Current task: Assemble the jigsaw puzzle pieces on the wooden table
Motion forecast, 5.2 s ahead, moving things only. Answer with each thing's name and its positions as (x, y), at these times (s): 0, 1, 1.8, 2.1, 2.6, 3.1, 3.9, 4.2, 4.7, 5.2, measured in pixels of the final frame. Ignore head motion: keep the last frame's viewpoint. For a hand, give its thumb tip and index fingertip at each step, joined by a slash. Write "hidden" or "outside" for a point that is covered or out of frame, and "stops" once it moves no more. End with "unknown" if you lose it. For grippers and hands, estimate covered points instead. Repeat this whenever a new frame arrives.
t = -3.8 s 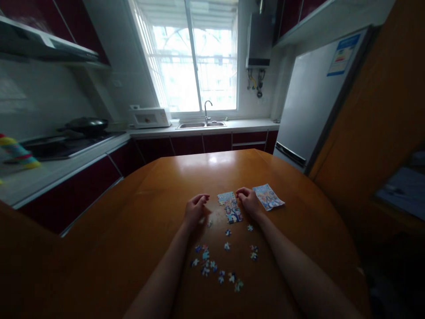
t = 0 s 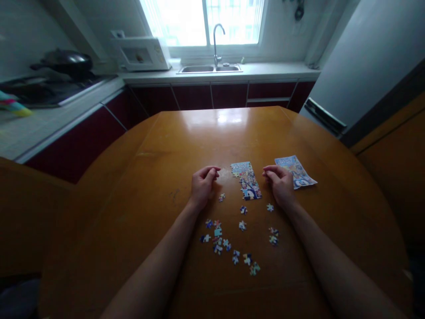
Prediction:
pale multicolored jigsaw piece: (222, 197) (222, 197) (222, 197) (222, 197) (222, 198) (221, 199) (236, 179) stops
left hand: (215, 170)/(219, 170) (216, 169)/(220, 170) (216, 169)/(220, 170) (215, 169)/(220, 169) (215, 169)/(220, 170) (216, 169)/(221, 171) (219, 171)/(223, 174) (219, 171)/(223, 173) (219, 172)/(223, 174) (228, 178)/(233, 179)
right hand: (266, 171)/(263, 170) (259, 262)/(252, 269) (261, 264)/(257, 265) (257, 243)/(253, 246) (225, 195)/(224, 199) (226, 198)/(223, 203) (240, 177)/(236, 180) (243, 169)/(240, 171) (247, 176)/(237, 181) (246, 176)/(238, 180)

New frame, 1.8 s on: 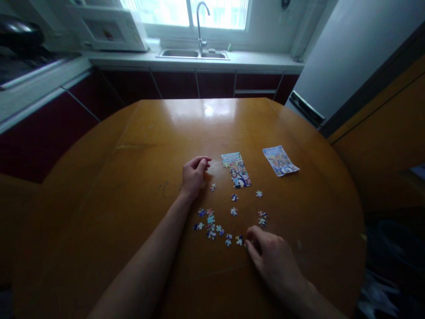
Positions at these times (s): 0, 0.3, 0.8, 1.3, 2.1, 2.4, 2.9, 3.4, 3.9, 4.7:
pale multicolored jigsaw piece: (213, 187) (213, 187) (214, 188) (213, 189) (226, 170) stops
left hand: (206, 160)/(210, 161) (206, 160)/(210, 160) (206, 160)/(210, 161) (207, 160)/(211, 162) (210, 162)/(214, 165) (210, 162)/(214, 164) (209, 162)/(214, 165) (219, 168)/(223, 169) (224, 173)/(229, 171) (216, 172)/(224, 164)
right hand: (251, 244)/(248, 245) (247, 226)/(244, 229) (216, 185)/(215, 189) (218, 188)/(215, 193) (230, 167)/(226, 171) (233, 160)/(230, 162) (237, 166)/(228, 171) (236, 166)/(228, 170) (236, 166)/(229, 171) (238, 161)/(230, 166)

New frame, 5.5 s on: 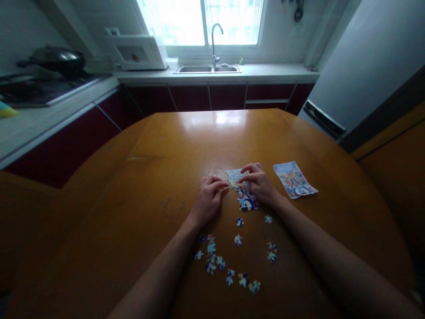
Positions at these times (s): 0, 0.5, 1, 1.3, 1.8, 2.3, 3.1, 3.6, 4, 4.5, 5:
left hand: (221, 187)/(230, 187) (226, 189)/(234, 188) (225, 189)/(234, 188) (215, 186)/(225, 185) (216, 187)/(226, 188) (218, 188)/(227, 189) (223, 187)/(230, 189) (226, 189)/(232, 188) (227, 189)/(233, 188) (214, 182)/(221, 176) (215, 182)/(222, 181)
right hand: (248, 178)/(238, 184) (245, 183)/(235, 189) (246, 182)/(236, 188) (246, 182)/(235, 188) (246, 182)/(235, 188) (246, 182)/(235, 187) (247, 179)/(236, 185) (244, 181)/(235, 187) (245, 181)/(235, 187) (252, 170)/(243, 168) (253, 170)/(246, 170)

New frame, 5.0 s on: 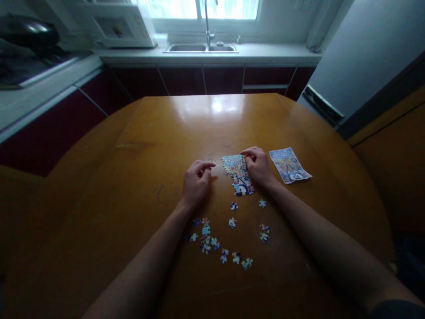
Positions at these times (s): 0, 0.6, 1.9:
right hand: (247, 157)/(241, 156) (247, 158)/(240, 158) (270, 234)/(264, 237)

